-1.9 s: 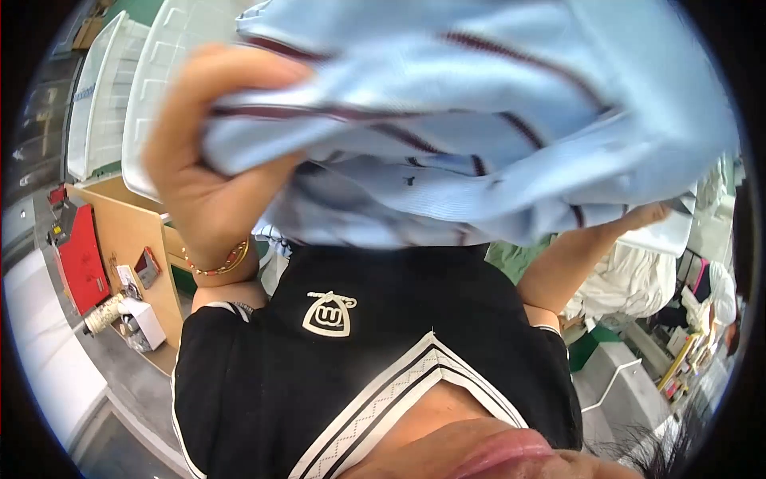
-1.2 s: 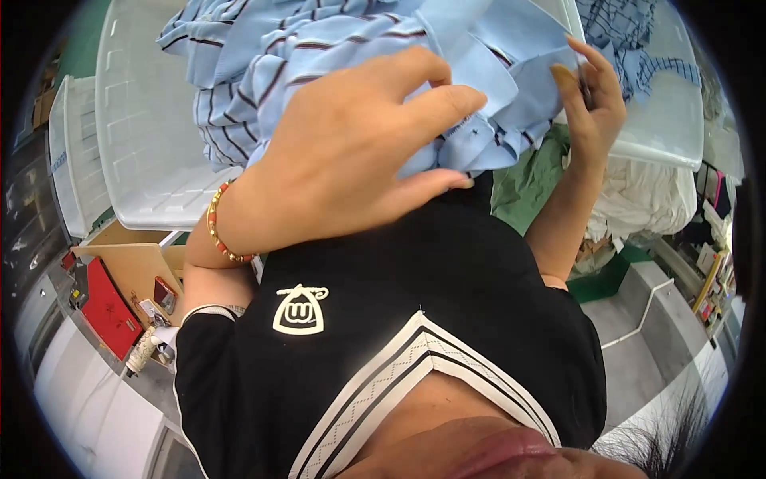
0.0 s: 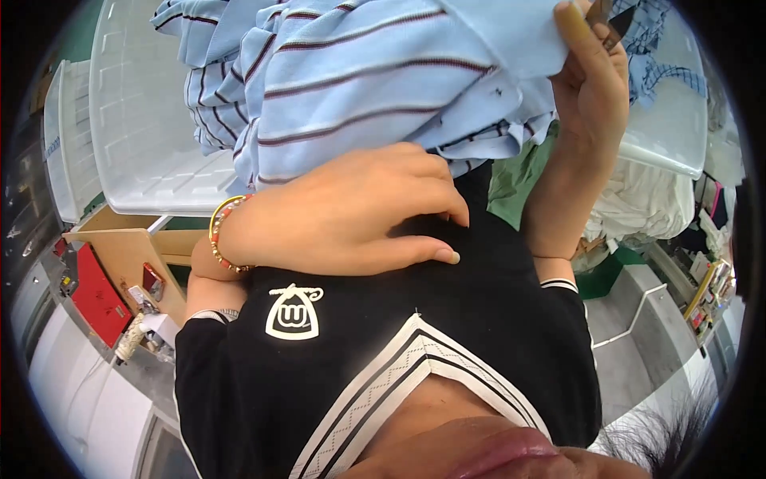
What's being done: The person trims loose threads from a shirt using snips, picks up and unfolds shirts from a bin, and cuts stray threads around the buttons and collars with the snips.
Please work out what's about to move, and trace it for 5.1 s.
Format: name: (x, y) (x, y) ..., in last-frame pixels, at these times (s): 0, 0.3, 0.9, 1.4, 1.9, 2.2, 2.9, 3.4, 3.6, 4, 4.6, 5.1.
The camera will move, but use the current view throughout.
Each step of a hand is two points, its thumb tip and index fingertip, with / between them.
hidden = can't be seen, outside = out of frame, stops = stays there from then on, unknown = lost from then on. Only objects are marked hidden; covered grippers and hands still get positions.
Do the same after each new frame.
light blue striped shirt: (383, 84) (406, 41) (396, 56) (397, 76) (395, 71) (393, 69) (386, 73) (379, 80) (383, 83) (386, 85) (390, 92) (384, 96)
metal thread snips: (613, 26) hidden (618, 30) (590, 56) (509, 76) (513, 74) (520, 73) (511, 75) (503, 76) (495, 68) (497, 70) (506, 69)
left hand: (435, 260)/(460, 218) (494, 209)/(506, 108) (435, 1)/outside (464, 40)/(473, 22) (456, 42)/(462, 16) (460, 45)/(468, 20) (441, 25)/(460, 16) (363, 15)/(416, 22) (400, 30)/(435, 24) (417, 40)/(439, 26) (418, 39)/(439, 25) (397, 23)/(433, 22)

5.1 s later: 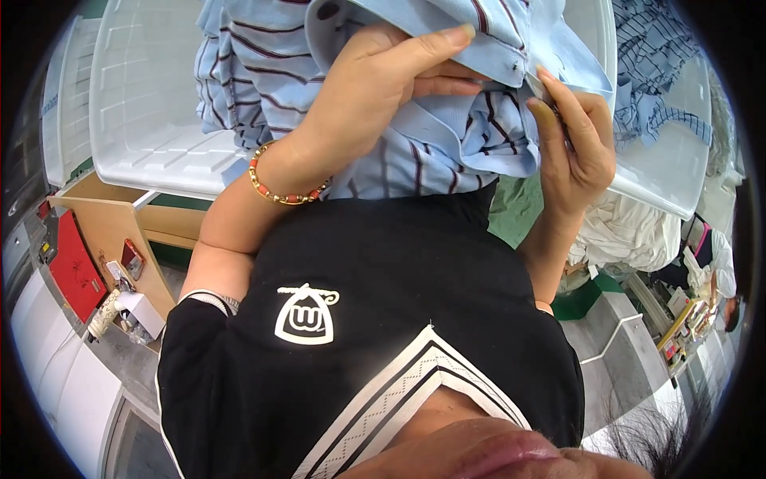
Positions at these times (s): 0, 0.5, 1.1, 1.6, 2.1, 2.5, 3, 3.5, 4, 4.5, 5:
light blue striped shirt: (425, 102) (402, 79) (408, 50) (410, 54) (396, 84) (398, 104) (389, 117) (395, 118) (400, 117) (398, 74) (402, 74)
metal thread snips: (546, 98) (519, 101) (523, 79) (541, 87) (532, 77) (483, 60) (475, 41) (476, 44) (483, 48) (533, 59) (488, 76)
left hand: (456, 31)/(487, 38) (432, 23)/(482, 49) (452, 31)/(498, 47) (457, 31)/(503, 45) (393, 15)/(448, 22) (362, 18)/(424, 13) (386, 27)/(436, 23) (400, 36)/(440, 32) (411, 41)/(443, 43) (451, 75)/(456, 55) (455, 109)/(476, 76)
right hand: (523, 101)/(545, 70) (486, 101)/(518, 53) (496, 86)/(526, 44) (511, 83)/(541, 49) (505, 82)/(530, 45) (460, 78)/(470, 22) (484, 59)/(463, 6) (485, 62)/(463, 14) (495, 66)/(471, 19) (525, 79)/(508, 26) (494, 101)/(468, 41)

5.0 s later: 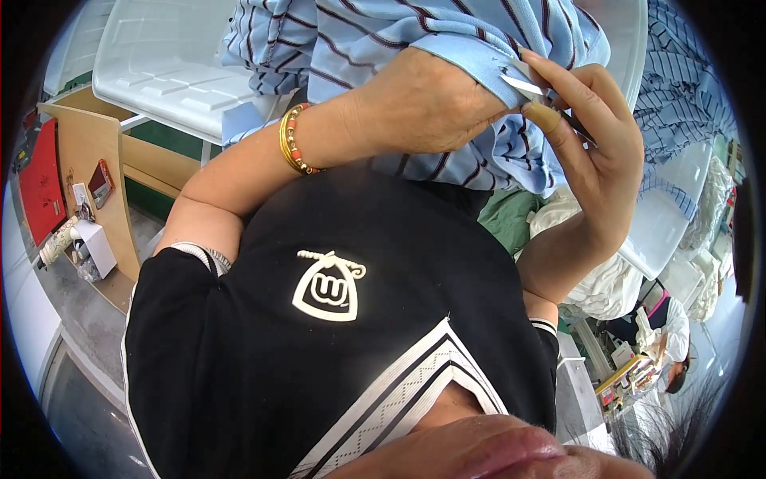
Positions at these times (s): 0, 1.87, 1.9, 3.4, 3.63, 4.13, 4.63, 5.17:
light blue striped shirt: (455, 66) (460, 83) (460, 84) (468, 72) (433, 38) (509, 77) (601, 104) (681, 168)
metal thread snips: (539, 93) (589, 133) (589, 135) (555, 113) (621, 184) (711, 216) hidden (700, 384)
left hand: (491, 113)/(520, 90) (452, 79)/(496, 118) (458, 85)/(499, 124) (492, 80)/(526, 112) (581, 87)/(592, 91) outside (478, 123)/(452, 122) (568, 37)/(578, 18)
right hand: (535, 115)/(534, 60) (560, 133)/(569, 120) (559, 132)/(569, 117) (529, 117)/(563, 91) (569, 160)/(601, 124) (705, 207)/(694, 163) unknown

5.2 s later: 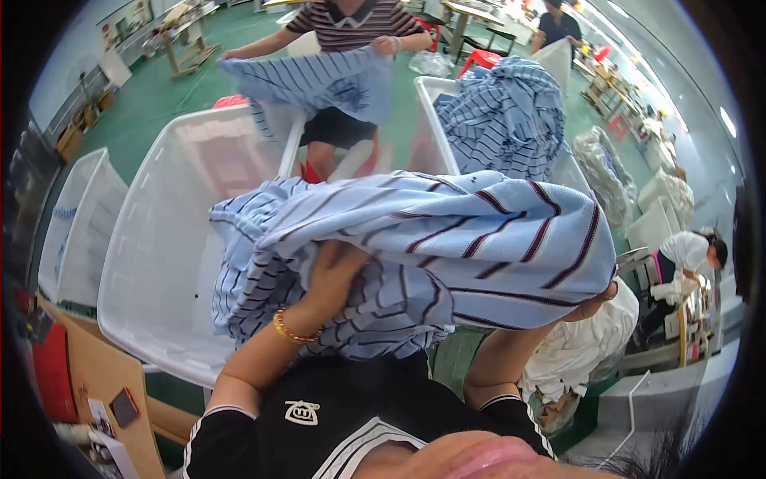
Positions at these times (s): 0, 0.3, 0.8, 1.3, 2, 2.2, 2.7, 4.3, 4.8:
light blue striped shirt: (443, 245) (441, 233) (426, 277) (432, 282) (454, 299) (457, 287) (429, 281) (377, 237) (338, 236)
metal thread snips: (630, 259) (643, 248) hidden hidden hidden hidden hidden (430, 230) (497, 206)
left hand: (364, 249)/(368, 230) (312, 171)/(308, 187) (347, 278)/(339, 287) (381, 295)/(369, 328) (399, 286)/(401, 275) (372, 223)/(394, 221) (410, 264)/(407, 251) (398, 211)/(408, 189) (210, 134)/(229, 124)
right hand: (613, 293)/(605, 248) (630, 261)/(618, 228) (582, 271)/(566, 247) (579, 280)/(557, 260) (618, 320)/(596, 300) (625, 326)/(603, 306) (568, 267)/(551, 237) (413, 220)/(426, 205) (477, 196)/(475, 199)

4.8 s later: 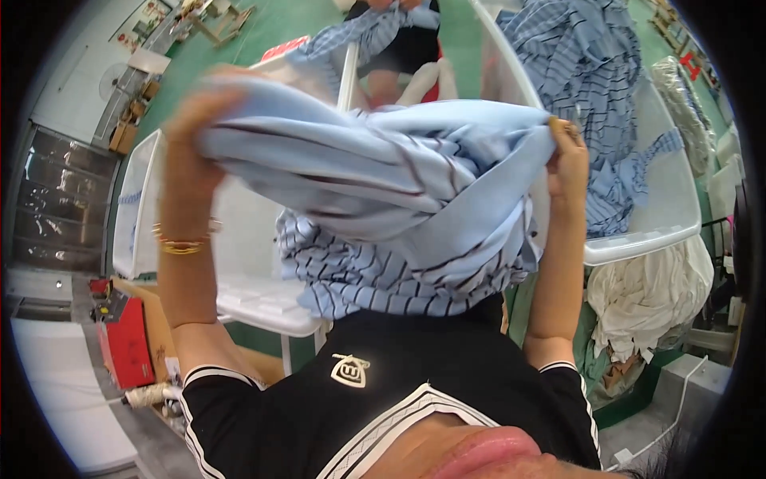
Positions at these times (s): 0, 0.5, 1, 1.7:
light blue striped shirt: (383, 174) (180, 170) hidden hidden
metal thread snips: (573, 132) (519, 155) (496, 190) (495, 181)
left hand: (206, 104)/(230, 86) (67, 104)/(60, 95) unknown
right hand: (549, 119)/(547, 123) (511, 153)/(504, 152) (473, 181)/(476, 180) (478, 178)/(476, 176)

